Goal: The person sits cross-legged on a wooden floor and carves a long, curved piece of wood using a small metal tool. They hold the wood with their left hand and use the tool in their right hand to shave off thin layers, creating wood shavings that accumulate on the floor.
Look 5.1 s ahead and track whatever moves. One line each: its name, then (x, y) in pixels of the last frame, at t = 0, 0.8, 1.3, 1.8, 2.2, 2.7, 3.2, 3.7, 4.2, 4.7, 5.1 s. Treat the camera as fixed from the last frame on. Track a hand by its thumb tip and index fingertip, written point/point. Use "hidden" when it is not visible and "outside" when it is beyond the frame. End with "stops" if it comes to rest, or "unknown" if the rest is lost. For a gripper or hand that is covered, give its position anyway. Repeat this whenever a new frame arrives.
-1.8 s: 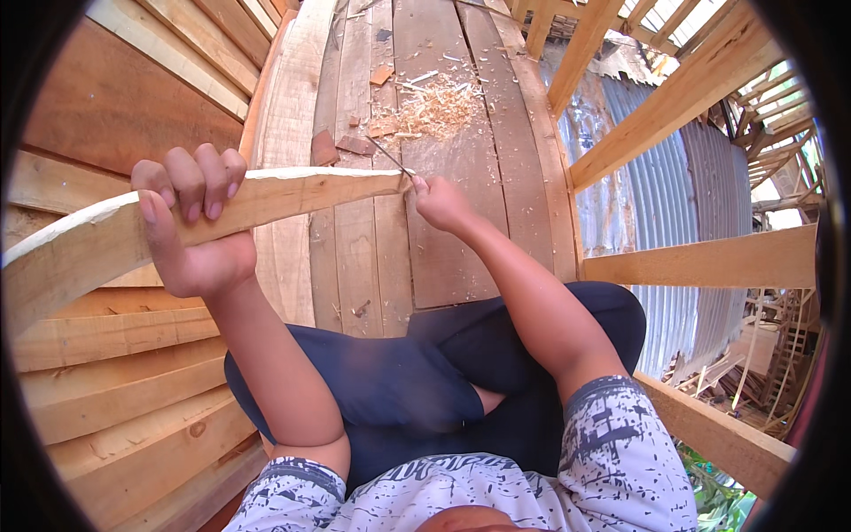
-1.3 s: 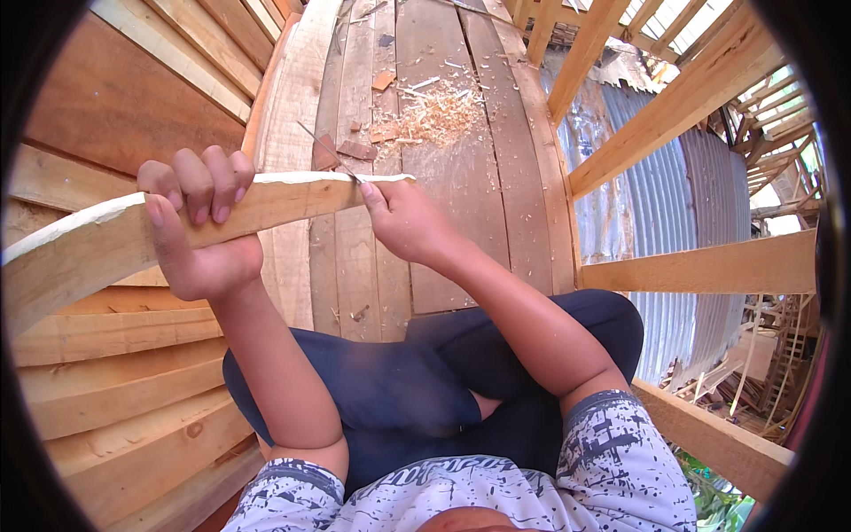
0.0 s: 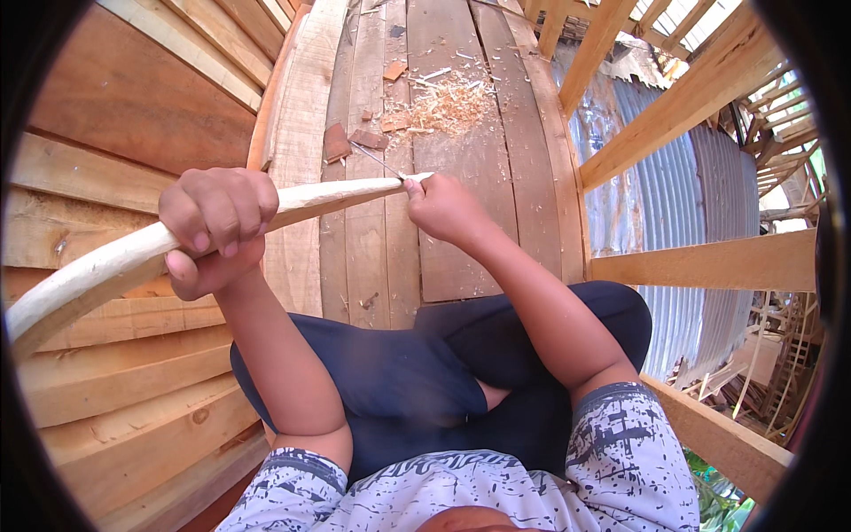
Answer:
small metal carving knife: (390, 169) (389, 179) (349, 168) (383, 179) (388, 180) (360, 172) (423, 166) (373, 172) (416, 179) (426, 173) (413, 179)
left hand: (173, 273)/(198, 246) (174, 260)/(198, 241) (184, 272)/(201, 254) (178, 245)/(197, 233) (189, 262)/(207, 246) (188, 258)/(201, 246) (190, 249)/(203, 238) (183, 257)/(197, 241) (185, 253)/(197, 238) stops
right hand: (410, 182)/(425, 207) (404, 185)/(422, 210) (375, 186)/(396, 217) (396, 187)/(411, 206) (398, 184)/(420, 209) (396, 184)/(422, 213) (446, 176)/(462, 197) (407, 184)/(433, 211) (425, 183)/(443, 197) (436, 185)/(454, 194) (425, 185)/(443, 204)

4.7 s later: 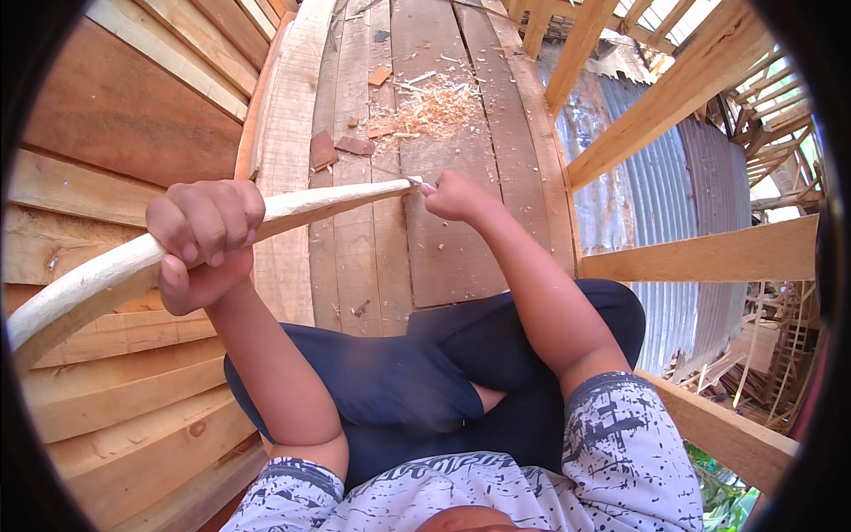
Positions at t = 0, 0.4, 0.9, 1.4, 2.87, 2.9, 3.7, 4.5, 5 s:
long curved piece of wood: (273, 213) (271, 215) (278, 206) (267, 211) (265, 198) (262, 198) (257, 202) (262, 199) (259, 206)
small metal carving knife: (410, 180) (397, 186) (433, 186) (384, 183) (394, 167) (400, 178) (355, 166) (400, 175) (384, 178)
left hand: (175, 268)/(184, 255) (176, 272)/(182, 262) (174, 263)/(185, 247) (165, 264)/(176, 249) (169, 218)/(175, 216) (169, 215)/(174, 215) (168, 217)/(175, 221) (173, 214)/(175, 217) (171, 225)/(176, 228)
right hand: (420, 192)/(439, 199) (409, 191)/(428, 210) (431, 184)/(454, 196) (393, 185)/(410, 208) (404, 182)/(417, 207) (406, 184)/(419, 207) (381, 184)/(398, 208) (406, 179)/(420, 200) (397, 181)/(413, 201)

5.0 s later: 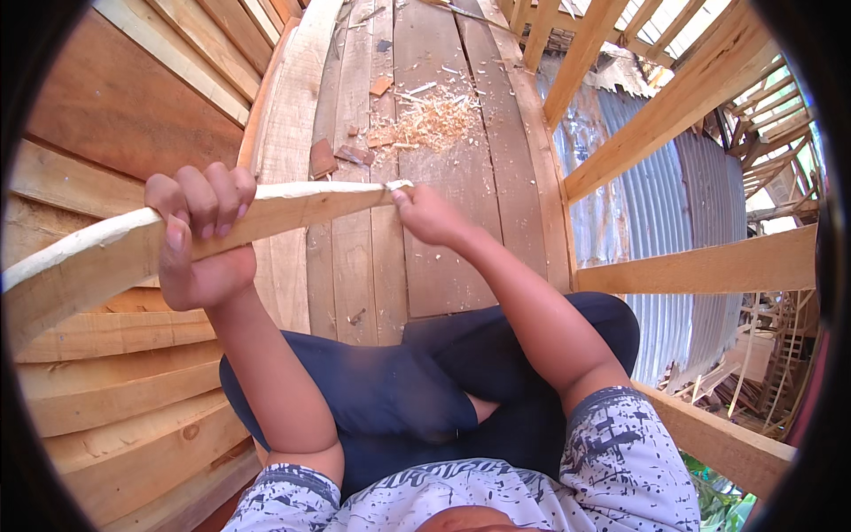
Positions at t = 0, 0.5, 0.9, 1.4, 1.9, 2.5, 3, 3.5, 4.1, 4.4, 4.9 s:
small metal carving knife: (386, 186) (401, 185) (379, 188) (368, 178) (399, 176) (340, 168) (382, 181) (395, 179) (333, 169) (367, 170) (390, 183)
left hand: (174, 226)/(179, 228) (172, 214)/(179, 218) (177, 228)/(179, 230) (178, 230)/(178, 231) (176, 218)/(177, 217) (185, 216)/(187, 217) (172, 210)/(188, 199) (175, 210)/(187, 201) (166, 216)/(181, 212) (186, 217)/(192, 210) (174, 216)/(183, 214)
right hand: (399, 190)/(414, 211) (414, 196)/(426, 206) (388, 195)/(401, 210) (396, 194)/(409, 212) (414, 193)/(425, 214) (365, 190)/(376, 213) (393, 195)/(402, 219) (407, 195)/(412, 221) (366, 193)/(378, 218) (387, 190)/(399, 217) (400, 190)/(407, 211)

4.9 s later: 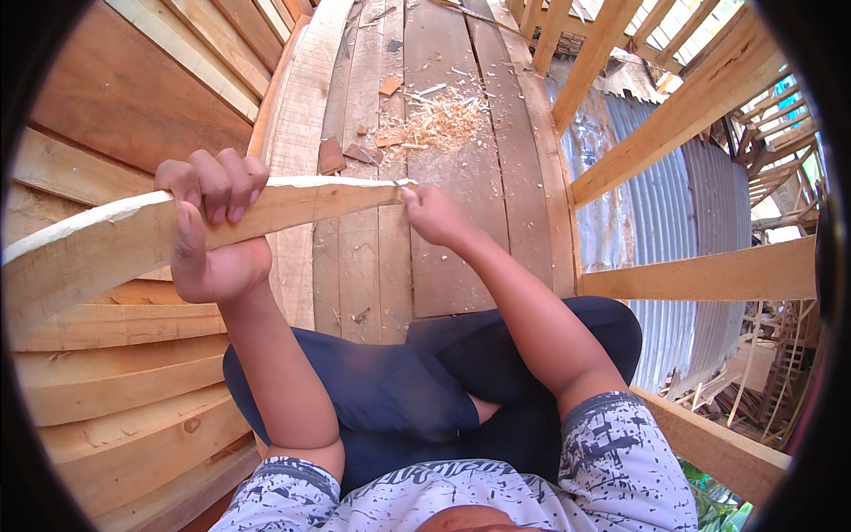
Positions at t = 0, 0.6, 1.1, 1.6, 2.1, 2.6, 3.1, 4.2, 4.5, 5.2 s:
long curved piece of wood: (274, 205) (283, 206) (278, 209) (281, 215) (262, 197) (250, 215) (288, 192) (267, 197) (266, 202) (262, 204)
small metal carving knife: (396, 184) (397, 183) (426, 191) (397, 180) (384, 199) (321, 195) (391, 158) (393, 180) (330, 176) (331, 185)
left hand: (185, 212)/(193, 210) (193, 221)/(200, 218) (189, 227)/(195, 222) (172, 273)/(191, 250) (177, 160)/(170, 146) (173, 176)/(169, 209) (240, 170)/(217, 192) (210, 164)/(189, 188) (211, 172)/(192, 195) (211, 176)/(188, 198)
right hand: (406, 191)/(413, 212) (408, 194)/(419, 213) (436, 200)/(450, 211) (413, 193)/(425, 219) (394, 205)/(413, 226) (355, 217)/(374, 244) (401, 181)/(407, 203) (400, 194)/(409, 215) (358, 201)/(366, 218) (363, 200)/(375, 223)

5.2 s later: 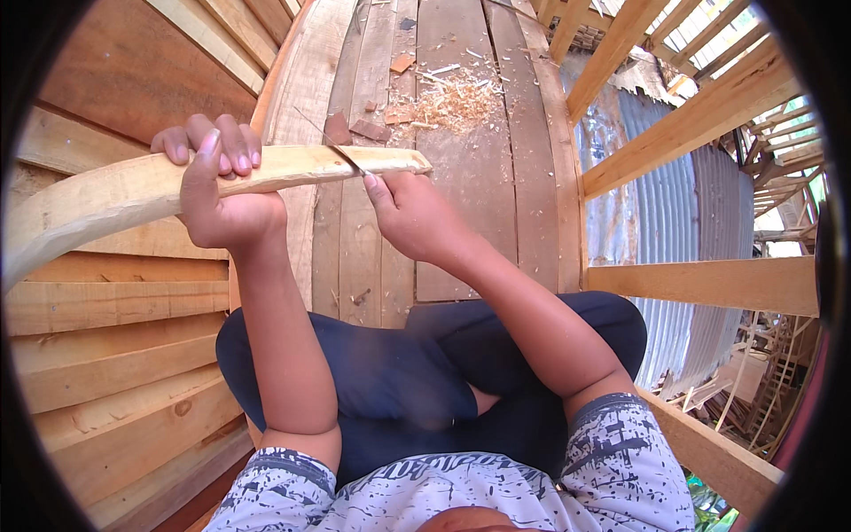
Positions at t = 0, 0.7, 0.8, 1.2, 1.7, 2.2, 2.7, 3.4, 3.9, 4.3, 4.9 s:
small metal carving knife: (343, 156) (367, 155) (351, 153) (364, 153) (406, 147) (375, 158) (355, 159) (369, 159) (419, 158) (398, 160) (418, 161)
right hand: (376, 173)/(386, 198) (383, 166)/(394, 192) (386, 172)/(394, 198) (391, 169)/(400, 197) (420, 169)/(424, 200) (392, 171)/(401, 197) (380, 175)/(388, 200) (388, 170)/(392, 191) (423, 180)/(429, 194) (402, 178)/(410, 197) (413, 175)/(420, 195)

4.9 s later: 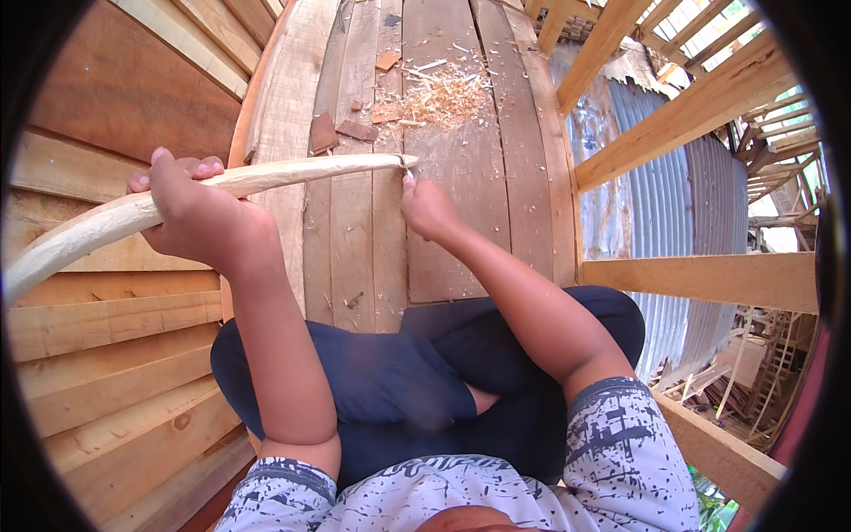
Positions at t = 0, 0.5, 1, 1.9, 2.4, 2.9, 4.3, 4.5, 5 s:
small metal carving knife: (403, 162) (378, 161) (351, 162) (385, 163) (389, 161) (385, 161) (339, 162) (369, 164) (394, 159)
left hand: (166, 152)/(162, 172) (164, 155)/(162, 179) (166, 163)/(159, 184) (176, 157)/(157, 185) (183, 153)/(160, 180) stops
right hand: (398, 178)/(407, 197) (382, 180)/(391, 197) (381, 182)/(389, 195) (390, 180)/(401, 203) (396, 178)/(406, 201) (398, 173)/(412, 208) (370, 176)/(383, 202) (390, 174)/(401, 200) (391, 171)/(400, 197)

